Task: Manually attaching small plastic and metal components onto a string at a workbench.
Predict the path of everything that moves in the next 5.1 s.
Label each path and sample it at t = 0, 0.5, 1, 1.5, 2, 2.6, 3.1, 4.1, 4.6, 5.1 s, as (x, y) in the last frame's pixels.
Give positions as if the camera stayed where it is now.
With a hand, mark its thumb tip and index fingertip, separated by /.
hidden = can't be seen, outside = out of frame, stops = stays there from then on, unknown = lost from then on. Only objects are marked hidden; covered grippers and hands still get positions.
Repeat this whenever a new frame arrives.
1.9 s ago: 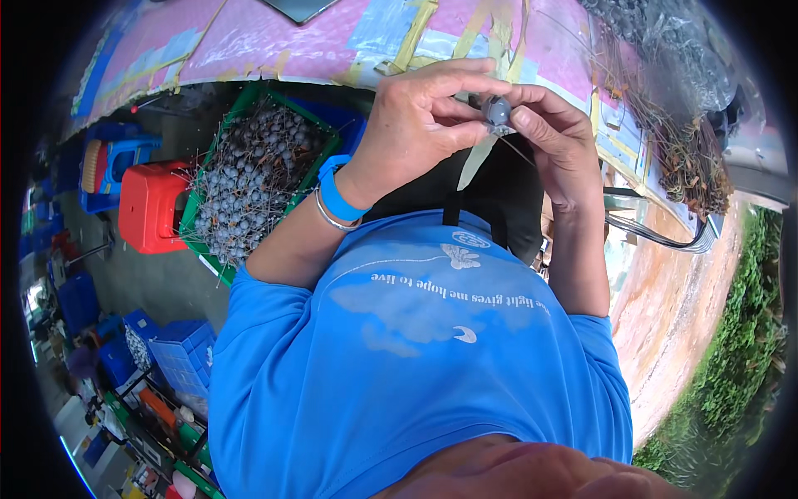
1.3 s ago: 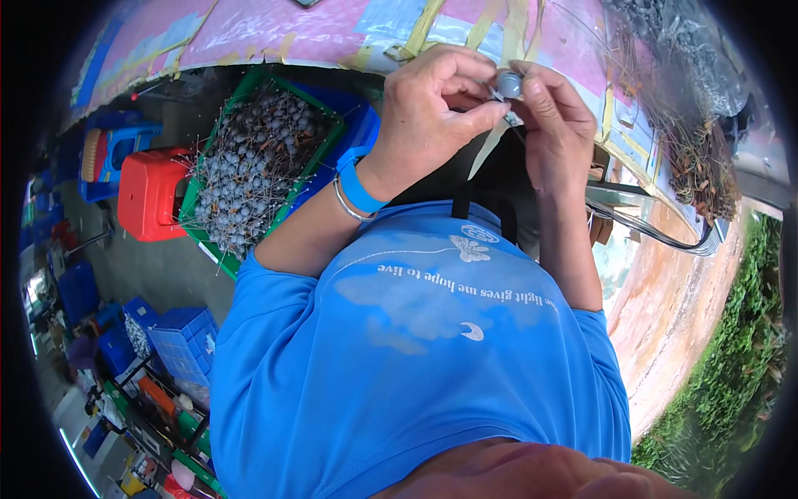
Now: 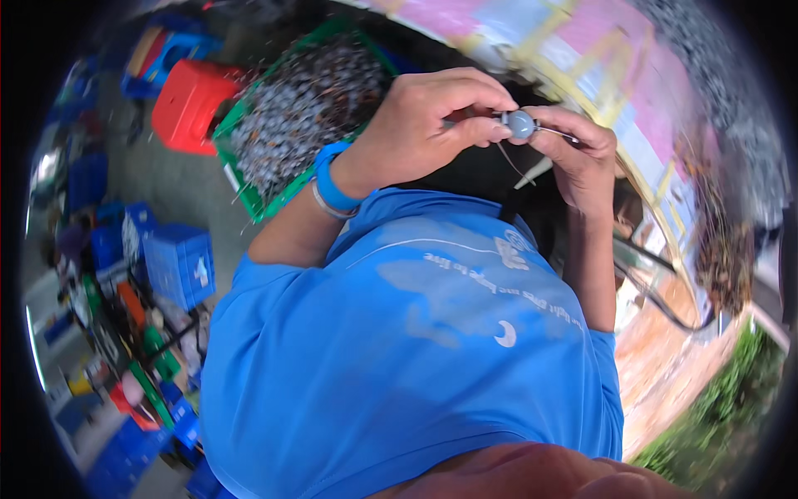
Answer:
grey plastic base piece: hidden hidden hidden hidden (609, 105) (601, 157) (593, 134) (608, 163) (587, 152) (580, 140)
thin string with metal clip: hidden hidden hidden hidden (673, 211) (610, 170) (585, 169) (609, 250) (610, 210) (600, 184)
left hand: (500, 128)/(510, 108) (202, 104)/(190, 100) outside (619, 12)/(619, 0) (607, 110)/(624, 104) (597, 166)/(613, 149) (591, 125)/(605, 122) (596, 174)/(617, 146) (578, 166)/(597, 139) (572, 157)/(590, 130)
right hand: (539, 134)/(529, 110) (492, 149)/(477, 113) (536, 165)/(528, 139) (660, 189)/(671, 189) (677, 211)/(678, 212) (617, 179)/(612, 170) (595, 183)/(594, 177) (618, 141)/(610, 136) (695, 71)/(693, 69) (678, 78)/(680, 79)

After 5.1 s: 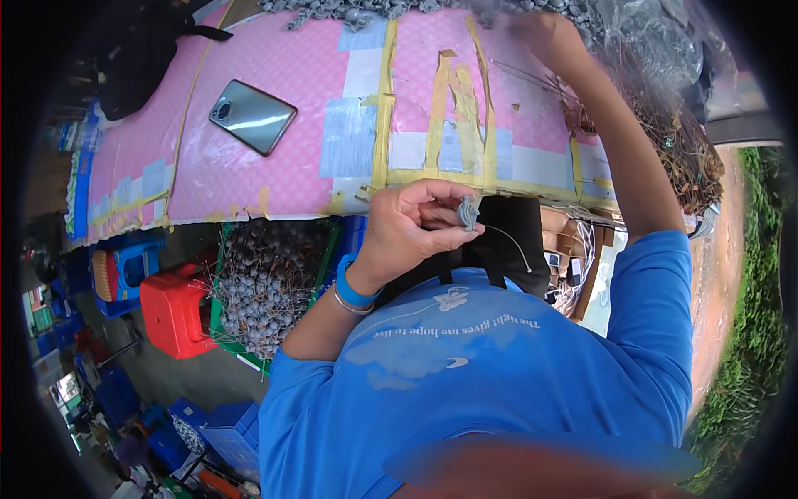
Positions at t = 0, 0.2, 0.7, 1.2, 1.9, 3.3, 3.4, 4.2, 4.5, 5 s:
grey plastic base piece: (468, 213) (465, 204) (451, 207) (460, 225) (485, 201) hidden hidden hidden hidden hidden
grey plastic dome cap: hidden hidden (466, 207) (467, 220) (485, 196) hidden hidden hidden hidden hidden
thin string with metal clip: hidden hidden hidden hidden hidden hidden hidden hidden (616, 140) (578, 204)
left hand: (471, 235)/(471, 194) (467, 223)/(462, 182) (458, 226)/(449, 185) (459, 232)/(461, 207) (494, 228)/(484, 175) (269, 159)/(253, 136) (292, 140)/(278, 115) (486, 17)/(479, 14) (504, 18)/(505, 15) (484, 48)/(476, 31)
right hand: (518, 32)/(520, 29) (512, 44)/(515, 37) (480, 219)/(474, 194) (476, 226)/(471, 210) (501, 190)/(477, 181) (475, 224)/(460, 202) (488, 215)/(476, 193) (590, 132)/(593, 124) (622, 143)/(612, 139) (601, 207)/(594, 191)

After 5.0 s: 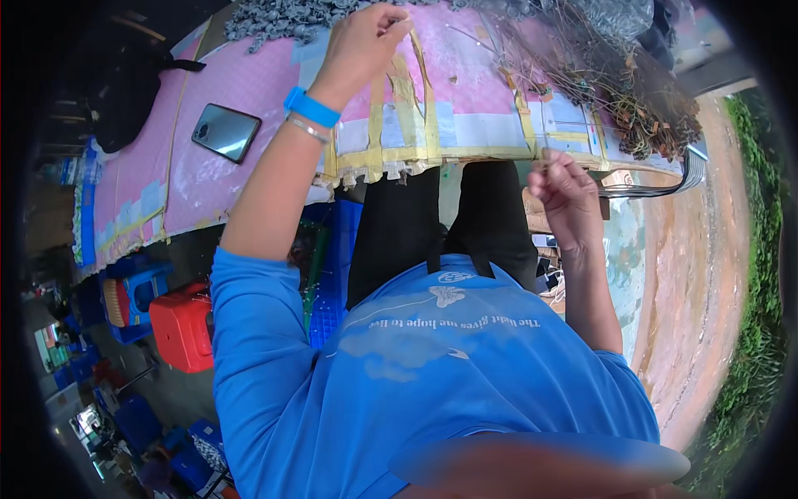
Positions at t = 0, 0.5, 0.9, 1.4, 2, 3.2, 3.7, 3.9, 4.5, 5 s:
grey plastic base piece: hidden (401, 183) (401, 177) (408, 183) (423, 203) (408, 200) (424, 203) (416, 207) (395, 202) (406, 206)
thin string with metal clip: (539, 162) (416, 181) (420, 196) (468, 233) (490, 253) (450, 181) (464, 179) (458, 183) (430, 168) (403, 154)
left hand: (411, 33)/(403, 20) (411, 194)/(404, 159) (400, 191)/(400, 151) (388, 177)/(405, 158) (412, 196)/(421, 183) (413, 218)/(410, 181) (431, 223)/(424, 185) (425, 224)/(413, 186) (403, 224)/(385, 179) (408, 210)/(401, 196)
right hand: (563, 159)/(554, 147) (428, 172)/(426, 169) (427, 194)/(427, 190) (437, 186)/(426, 176) (427, 161)/(414, 170) (465, 20)/(463, 13) (438, 28)/(426, 25) (421, 29)/(421, 26) (421, 217)/(408, 191) (421, 213)/(415, 193)

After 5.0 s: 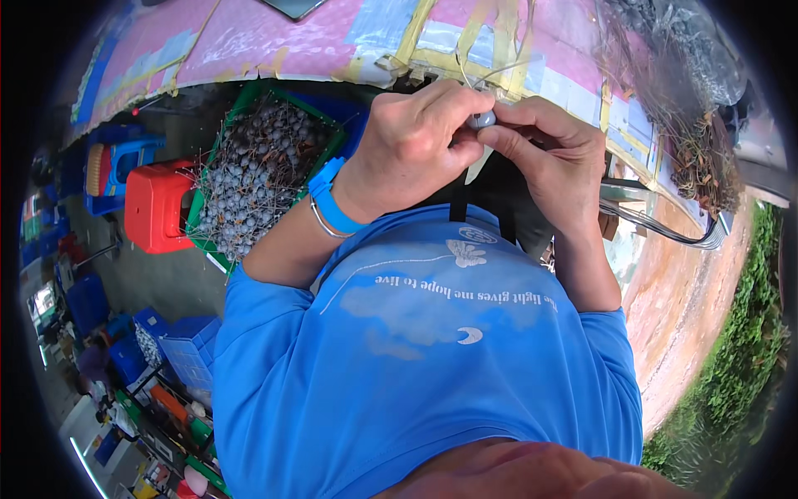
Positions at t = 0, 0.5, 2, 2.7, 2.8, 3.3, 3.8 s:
grey plastic base piece: (478, 121) (508, 124) (201, 171) hidden hidden hidden hidden
thin string with metal clip: (499, 71) (541, 79) hidden hidden hidden hidden hidden
grey plastic dome cap: (485, 119) (511, 118) (203, 167) hidden hidden hidden hidden
left hand: (476, 128)/(485, 106) (498, 139)/(522, 95) (209, 187)/(194, 179) outside outside outside (497, 72)/(506, 57)
right hand: (489, 135)/(490, 113) (527, 120)/(504, 95) (468, 123)/(452, 99) (501, 145)/(488, 126) (531, 141)/(521, 121) (602, 115)/(613, 103) (610, 84)/(599, 79)

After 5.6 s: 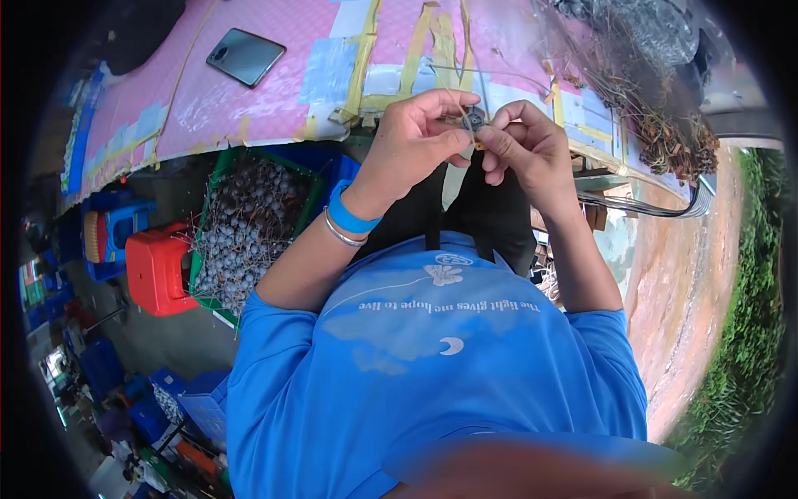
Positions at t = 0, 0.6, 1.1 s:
grey plastic base piece: (473, 120) (451, 126) (468, 176)
thin string with metal clip: (478, 140) (462, 150) (509, 137)
left hand: (472, 137)/(478, 105) (437, 117)/(450, 108) (461, 165)/(472, 154)
right hand: (485, 131)/(490, 130) (471, 156)/(464, 141) (486, 141)/(465, 142)

